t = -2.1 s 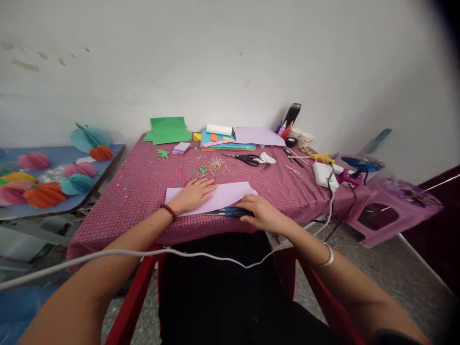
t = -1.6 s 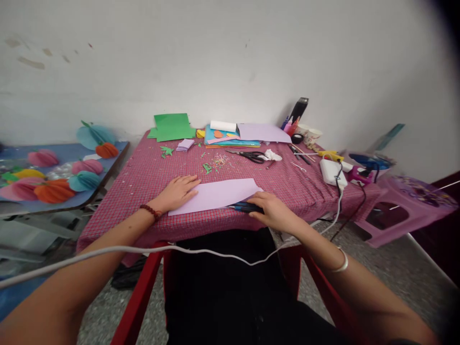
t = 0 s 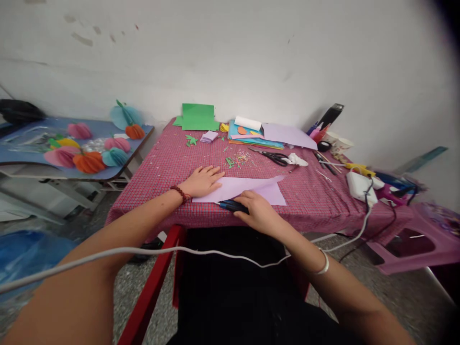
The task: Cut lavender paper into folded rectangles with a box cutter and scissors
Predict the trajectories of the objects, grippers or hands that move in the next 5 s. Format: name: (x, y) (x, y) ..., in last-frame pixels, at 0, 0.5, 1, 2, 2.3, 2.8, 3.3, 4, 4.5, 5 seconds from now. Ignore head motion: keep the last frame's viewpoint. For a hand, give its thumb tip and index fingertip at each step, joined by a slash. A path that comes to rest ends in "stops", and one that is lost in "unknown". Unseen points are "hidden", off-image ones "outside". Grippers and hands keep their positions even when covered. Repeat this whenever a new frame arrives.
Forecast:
blue and black box cutter: (232, 206) (228, 206) (224, 206) (307, 188) stops
lavender paper strip: (234, 188) (234, 188) (234, 187) (245, 189) (245, 189) (245, 189) (245, 189) (242, 188) (246, 181) (255, 183)
right hand: (237, 213)/(233, 205) (233, 214)/(229, 206) (227, 213)/(224, 205) (300, 193)/(299, 182) (280, 201)/(270, 189) (277, 197)/(268, 193) stops

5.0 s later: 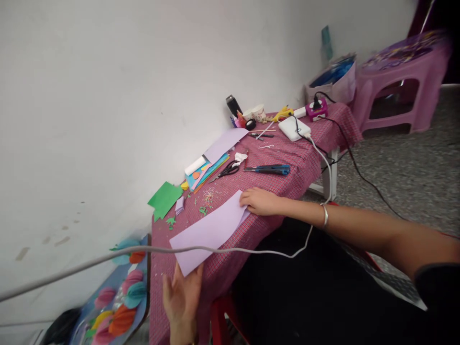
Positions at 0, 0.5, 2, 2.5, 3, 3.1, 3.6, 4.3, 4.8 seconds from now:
lavender paper strip: (211, 230) (221, 219) (191, 205) (211, 201) (217, 200) (211, 199) (203, 199) (202, 196) (199, 194)
left hand: (168, 272)/(182, 246) (226, 237)/(203, 229) (188, 200)/(192, 199) (206, 204)/(211, 206) (217, 211)/(221, 210) (208, 208)/(214, 206) (196, 205)/(204, 205) (201, 204)/(203, 210) (204, 203)/(205, 210)
right hand: (245, 208)/(242, 210) (246, 208)/(242, 210) (202, 205)/(200, 205) (213, 199)/(210, 197) (218, 198)/(218, 199) (212, 195)/(213, 196) (207, 191)/(209, 193) stops

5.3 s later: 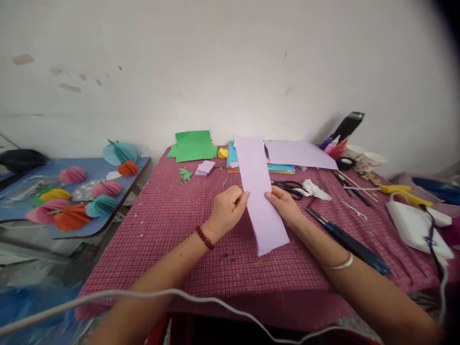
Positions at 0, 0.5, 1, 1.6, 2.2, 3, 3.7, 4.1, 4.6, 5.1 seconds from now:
lavender paper strip: (259, 195) (270, 189) (270, 190) (259, 185) (211, 183) (210, 183) (210, 183) (259, 180) (267, 199) (268, 199)
black-handled scissors: (286, 187) (286, 187) (286, 187) (286, 187) (286, 187) (286, 187) (286, 187) (281, 184) (288, 182) (295, 182)
left hand: (247, 194)/(238, 207) (238, 210)/(239, 213) (240, 210)/(231, 221) (239, 192)/(233, 202) (211, 195)/(212, 190) unknown
right hand: (263, 195)/(260, 193) (270, 189)/(271, 190) (271, 185)/(271, 188) (272, 186)/(271, 191) (248, 198)/(245, 203) (260, 193)/(256, 195) (277, 189)/(271, 189) (284, 189)/(282, 183) (295, 180)/(292, 175) (314, 219)/(302, 201)

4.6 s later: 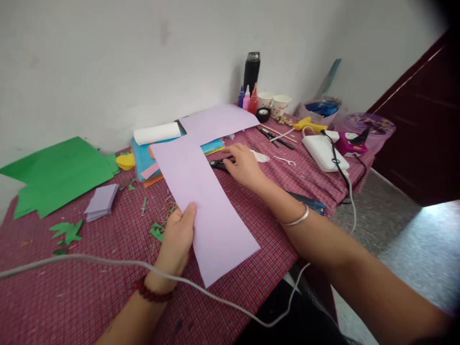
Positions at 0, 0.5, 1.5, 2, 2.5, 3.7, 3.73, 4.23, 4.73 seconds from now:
lavender paper strip: (203, 203) (204, 204) (197, 206) (196, 209) (196, 208) (191, 206) stops
right hand: (225, 160)/(221, 154) (254, 227)/(232, 204) (234, 257)/(219, 221) (239, 255)/(222, 220) (244, 237)/(221, 224) (238, 257)/(221, 217) (238, 256)/(221, 217) (237, 247)/(222, 218) (236, 249)/(220, 221)

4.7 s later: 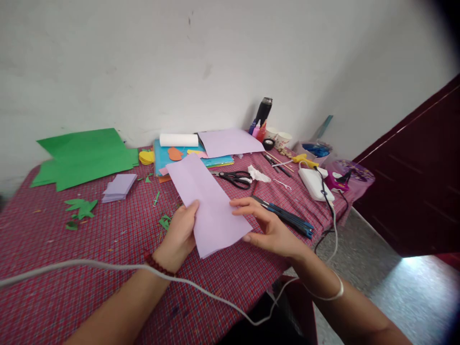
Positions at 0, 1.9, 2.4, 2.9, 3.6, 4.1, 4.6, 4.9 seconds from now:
lavender paper strip: (206, 202) hidden (250, 132) (190, 267) (164, 251) (187, 220) (196, 222) (177, 258)
left hand: (204, 204)/(209, 198) (5, 319)/(19, 304) (41, 267)/(66, 261) (149, 204)/(169, 203) (143, 209)/(140, 202) (151, 213)/(153, 225) (148, 232)/(211, 234) (170, 221)/(173, 217)

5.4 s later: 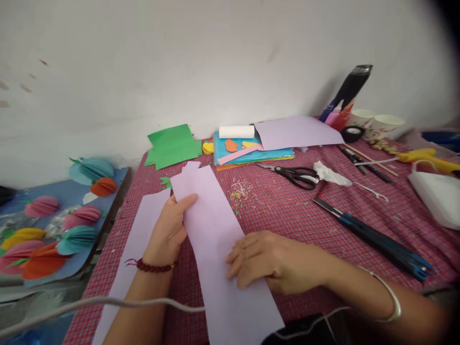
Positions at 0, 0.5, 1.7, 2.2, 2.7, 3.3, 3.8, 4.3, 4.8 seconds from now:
lavender paper strip: (217, 244) (213, 230) (246, 230) (247, 233) (248, 235) (245, 221) (250, 219) (253, 223) (254, 223)
left hand: (202, 195)/(196, 186) (191, 191)/(188, 189) (208, 199)/(239, 205) (235, 216)/(237, 215) (237, 217)/(237, 218) (231, 209)/(228, 212) (235, 212)/(232, 218) (239, 210)/(234, 214) (238, 210)/(233, 212)
right hand: (251, 279)/(239, 297) (243, 271)/(223, 277) (245, 217)/(242, 217) (245, 215)/(243, 215) (246, 215)/(249, 218) (261, 194)/(261, 200) (265, 189)/(268, 197) (265, 189)/(271, 193) (267, 189)/(264, 186)

